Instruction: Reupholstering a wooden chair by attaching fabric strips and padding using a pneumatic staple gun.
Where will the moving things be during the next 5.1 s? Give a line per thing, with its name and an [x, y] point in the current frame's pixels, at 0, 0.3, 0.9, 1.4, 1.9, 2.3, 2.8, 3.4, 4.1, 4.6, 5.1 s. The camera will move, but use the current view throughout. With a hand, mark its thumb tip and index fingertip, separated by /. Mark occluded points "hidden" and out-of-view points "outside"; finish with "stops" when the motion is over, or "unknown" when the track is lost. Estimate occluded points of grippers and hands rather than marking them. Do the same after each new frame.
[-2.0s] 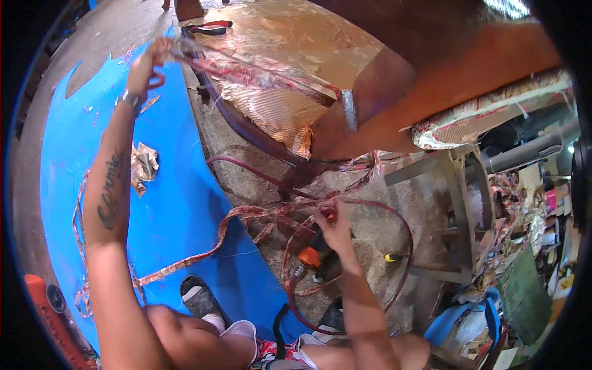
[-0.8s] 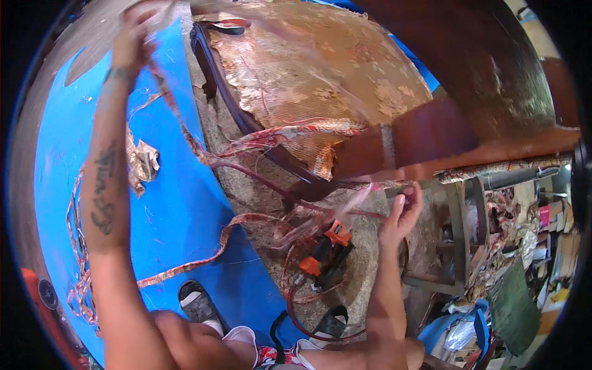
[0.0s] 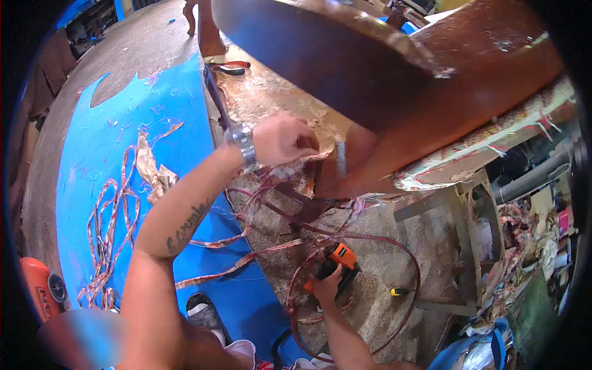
orange and black pneumatic staple gun: [335, 266] [336, 265] [393, 255] [527, 246] hidden hidden hidden [371, 74] [371, 90] stops
long red and gold fabric strip: [282, 168] [265, 184] [216, 218] [102, 173] [62, 209] [142, 95] [219, 105] [310, 128] [342, 110] [351, 135] [353, 196]
left hand: [311, 154]/[308, 147] [293, 118]/[299, 108] [223, 184]/[231, 152] [60, 168]/[63, 127] unknown
right hand: [311, 275]/[342, 265] [309, 271]/[341, 263] [381, 246]/[380, 247] [507, 258]/[507, 248] unknown

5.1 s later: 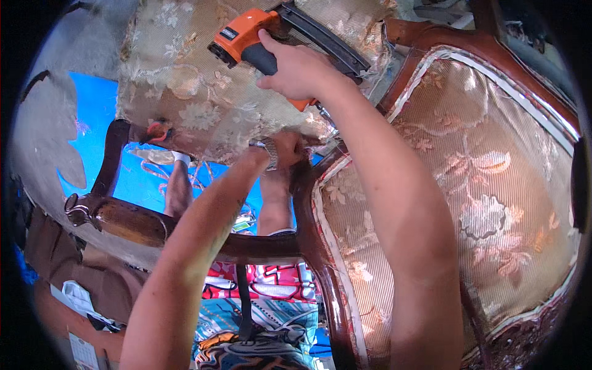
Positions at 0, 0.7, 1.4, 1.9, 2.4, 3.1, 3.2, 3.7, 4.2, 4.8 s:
long red and gold fabric strip: [310, 143] [303, 143] [285, 151] [288, 146] [294, 151] [292, 149] [287, 148] [298, 151] stops
left hand: [301, 153]/[301, 145] [310, 162]/[307, 157] [295, 170]/[305, 163] [293, 170]/[301, 165] [292, 171]/[299, 165] [298, 171]/[302, 163] [298, 166]/[300, 159] [297, 167]/[303, 164] [293, 172]/[306, 163] [299, 170]/[309, 163]
right hand: [260, 85]/[265, 33] [272, 88]/[272, 37] [264, 91]/[267, 46] [309, 151]/[298, 141] [328, 163]/[318, 146] [317, 148]/[308, 142] [316, 130]/[309, 125] [327, 162]/[315, 156] [322, 164]/[313, 156] [285, 77]/[299, 29]

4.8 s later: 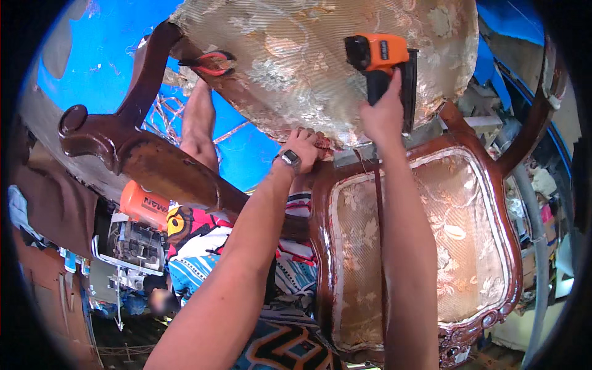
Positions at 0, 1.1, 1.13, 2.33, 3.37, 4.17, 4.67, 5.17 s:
orange and black pneumatic staple gun: [384, 74] [352, 164] [352, 164] [349, 162] [389, 94] [391, 100] [391, 100] [395, 96]
long red and gold fabric strip: [324, 143] [320, 145] [320, 145] [320, 142] [296, 150] [298, 162] [302, 153] [309, 149]
left hand: [314, 159]/[322, 156] [314, 154]/[312, 152] [314, 154]/[312, 152] [316, 153]/[312, 148] [272, 202]/[274, 197] [300, 172]/[295, 165] [311, 155]/[313, 164] [318, 151]/[309, 157]
right hand: [366, 97]/[402, 72] [351, 166]/[352, 170] [351, 166]/[352, 170] [340, 161]/[342, 167] [363, 122]/[369, 98] [314, 160]/[314, 155] [319, 168]/[315, 157] [373, 111]/[410, 90]

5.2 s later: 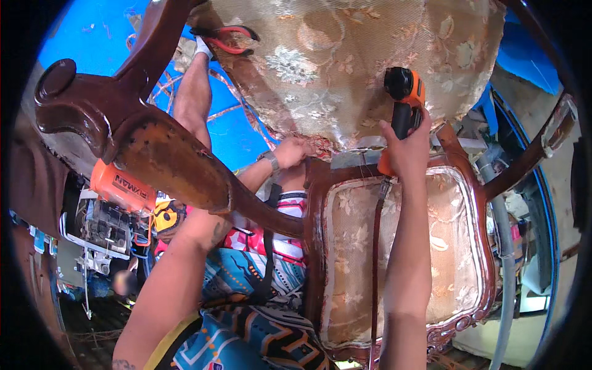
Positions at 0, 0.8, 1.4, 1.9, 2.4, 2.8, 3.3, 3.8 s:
orange and black pneumatic staple gun: [404, 111] [385, 156] [345, 167] [341, 163] [333, 161] [327, 160] [389, 297] [368, 347]
long red and gold fabric strip: [310, 148] [312, 152] [308, 152] [309, 153] [304, 154] [303, 153] [300, 148] [266, 146]
left hand: [315, 150]/[305, 155] [311, 155]/[305, 161] [309, 154]/[303, 159] [309, 154]/[304, 159] [309, 155]/[304, 160] [309, 154]/[303, 157] [285, 165]/[281, 148] [243, 148]/[246, 130]
right hand: [386, 124]/[423, 111] [385, 153]/[386, 156] [339, 172]/[341, 176] [337, 167]/[339, 171] [332, 163]/[334, 167] [327, 161]/[327, 163] [381, 300]/[384, 292] [364, 344]/[367, 343]

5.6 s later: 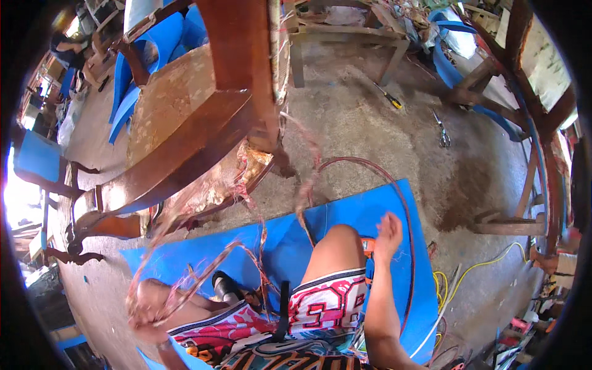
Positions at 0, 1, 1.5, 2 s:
long red and gold fabric strip: [162, 236] [231, 264] [226, 212] [225, 233]
left hand: [130, 299]/[133, 291] [236, 213]/[243, 218] [210, 224]/[205, 225] [183, 184]/[188, 196]
right hand: [384, 218]/[386, 214] [238, 342]/[242, 339] [265, 170]/[253, 171] [311, 223]/[326, 201]

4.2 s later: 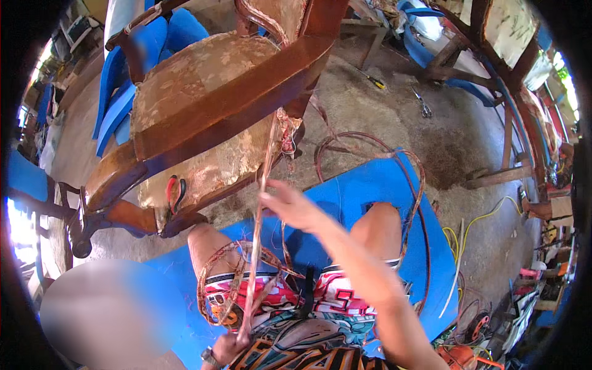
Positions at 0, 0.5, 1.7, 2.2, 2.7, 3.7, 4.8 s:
long red and gold fabric strip: [256, 236] [227, 231] [240, 198] [226, 149] [226, 151] [204, 144] [230, 225]
long red and gold fabric strip: [370, 155] [370, 155] [370, 155] [370, 155] [375, 271] [421, 97] [378, 175]
left hand: [242, 340]/[241, 342] [181, 280]/[190, 275] [188, 306]/[183, 301] [227, 158]/[232, 166] [214, 167]/[216, 168] [192, 156]/[194, 152] [249, 164]/[225, 143]
right hand: [263, 193]/[261, 185] [224, 338]/[217, 336] [238, 198]/[233, 209] [398, 232]/[394, 224] [368, 298]/[369, 298] unknown

